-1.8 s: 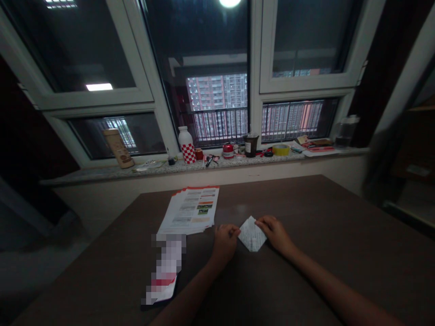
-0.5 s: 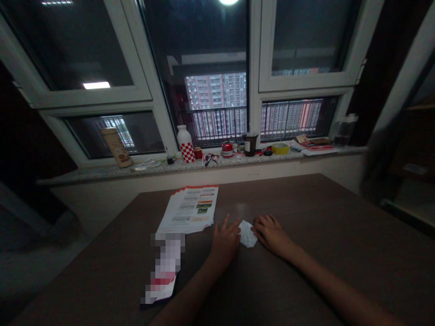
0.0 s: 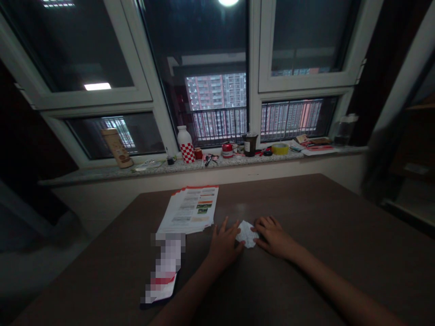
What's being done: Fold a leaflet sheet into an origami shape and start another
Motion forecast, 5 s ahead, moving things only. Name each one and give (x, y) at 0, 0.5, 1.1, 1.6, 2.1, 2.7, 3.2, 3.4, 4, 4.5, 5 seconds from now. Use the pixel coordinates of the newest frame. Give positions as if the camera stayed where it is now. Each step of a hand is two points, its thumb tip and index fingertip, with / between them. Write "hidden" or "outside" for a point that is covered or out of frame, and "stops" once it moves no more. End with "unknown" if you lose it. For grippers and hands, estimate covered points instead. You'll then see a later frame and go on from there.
right hand: (256, 241)/(253, 232) (254, 245)/(251, 231) (254, 249)/(251, 246) (252, 242)/(255, 248) (251, 238)/(250, 242) (253, 248)/(251, 245) (253, 247)/(247, 239) (253, 248)/(246, 237) stops

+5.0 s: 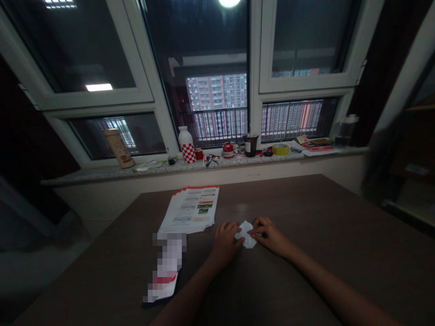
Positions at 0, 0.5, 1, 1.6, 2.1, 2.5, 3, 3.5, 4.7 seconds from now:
left hand: (243, 240)/(242, 232) (240, 235)/(242, 230) (239, 235)/(241, 226) (238, 229)/(239, 230) (238, 229)/(239, 230) (238, 228)/(239, 229) (237, 227)/(238, 229) (234, 225)/(236, 229) (229, 227)/(230, 224)
right hand: (252, 237)/(248, 234) (254, 236)/(246, 222) (253, 238)/(248, 225) (253, 230)/(249, 225) (254, 228)/(254, 231) (255, 227)/(255, 230) (255, 226)/(255, 229) (257, 222)/(257, 227) (264, 223)/(263, 218)

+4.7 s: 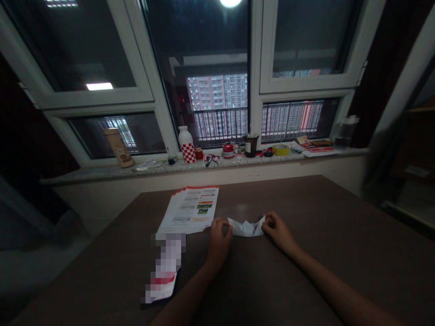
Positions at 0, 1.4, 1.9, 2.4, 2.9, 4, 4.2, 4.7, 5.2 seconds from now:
folded white paper origami boat: (246, 229) (246, 233) (243, 233) (248, 233) (247, 239) stops
left hand: (229, 227)/(230, 225) (229, 231)/(228, 228) (229, 232)/(228, 229) (240, 240)/(237, 243) (245, 242)/(245, 235) (249, 243)/(250, 224) (250, 245)/(250, 224) (252, 248)/(249, 223) (251, 248)/(248, 222)
right hand: (264, 224)/(263, 219) (264, 225)/(266, 227) (260, 235)/(252, 233) (259, 229)/(252, 225) (253, 235)/(247, 227) (259, 226)/(253, 225) (258, 226)/(253, 225) (252, 228)/(251, 228) (250, 227)/(252, 226)

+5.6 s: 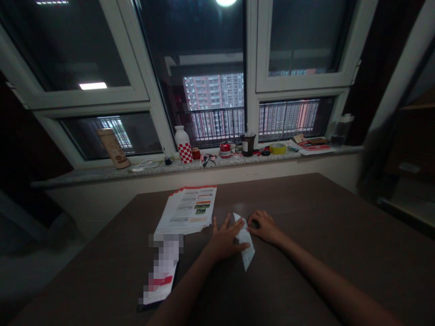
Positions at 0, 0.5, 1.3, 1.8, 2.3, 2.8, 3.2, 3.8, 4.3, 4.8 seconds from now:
right hand: (249, 229)/(250, 226) (252, 239)/(250, 228) (250, 243)/(250, 229) (253, 250)/(250, 231) (254, 254)/(251, 233) (255, 252)/(251, 233) (254, 249)/(250, 233) (254, 236)/(249, 233) (250, 229)/(246, 225) (250, 225)/(245, 220)

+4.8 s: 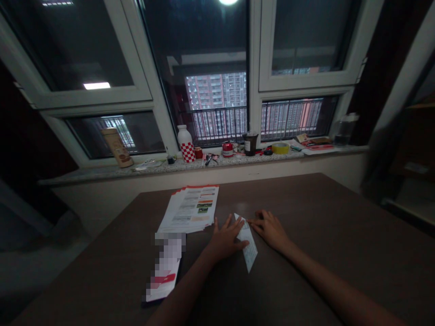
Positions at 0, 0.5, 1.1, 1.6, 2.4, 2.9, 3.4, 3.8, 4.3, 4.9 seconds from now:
folded white paper origami boat: (248, 241) (248, 242) (247, 234) (248, 230) stops
left hand: (249, 245)/(246, 221) (248, 247)/(244, 226) (247, 237)/(248, 233) (246, 236)/(249, 227) (248, 239)/(249, 223) stops
right hand: (252, 225)/(247, 220) (254, 230)/(247, 224) (255, 235)/(253, 236) (255, 236)/(252, 235) (255, 233)/(253, 234) (255, 228)/(254, 231) (256, 223)/(254, 225) (257, 224)/(253, 221) (255, 224)/(254, 224) (255, 231)/(255, 224)

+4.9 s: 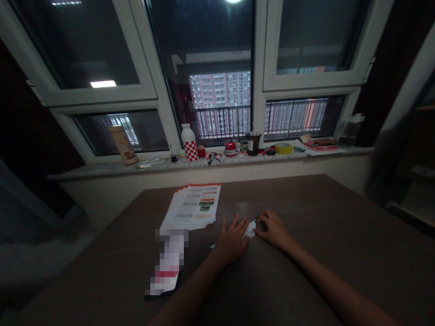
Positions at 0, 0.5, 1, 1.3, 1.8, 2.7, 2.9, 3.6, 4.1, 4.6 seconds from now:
folded white paper origami boat: (250, 230) (250, 231) (250, 230) (250, 230) (246, 231) (249, 242) (250, 238) (250, 236) (246, 231) (247, 229)
right hand: (256, 230)/(256, 224) (256, 234)/(255, 223) (258, 228)/(255, 227) (259, 222)/(255, 221) (256, 231)/(250, 226) (257, 228)/(253, 221) (256, 229)/(253, 226) (257, 245)/(251, 225) (256, 244)/(250, 228) (257, 234)/(251, 226)

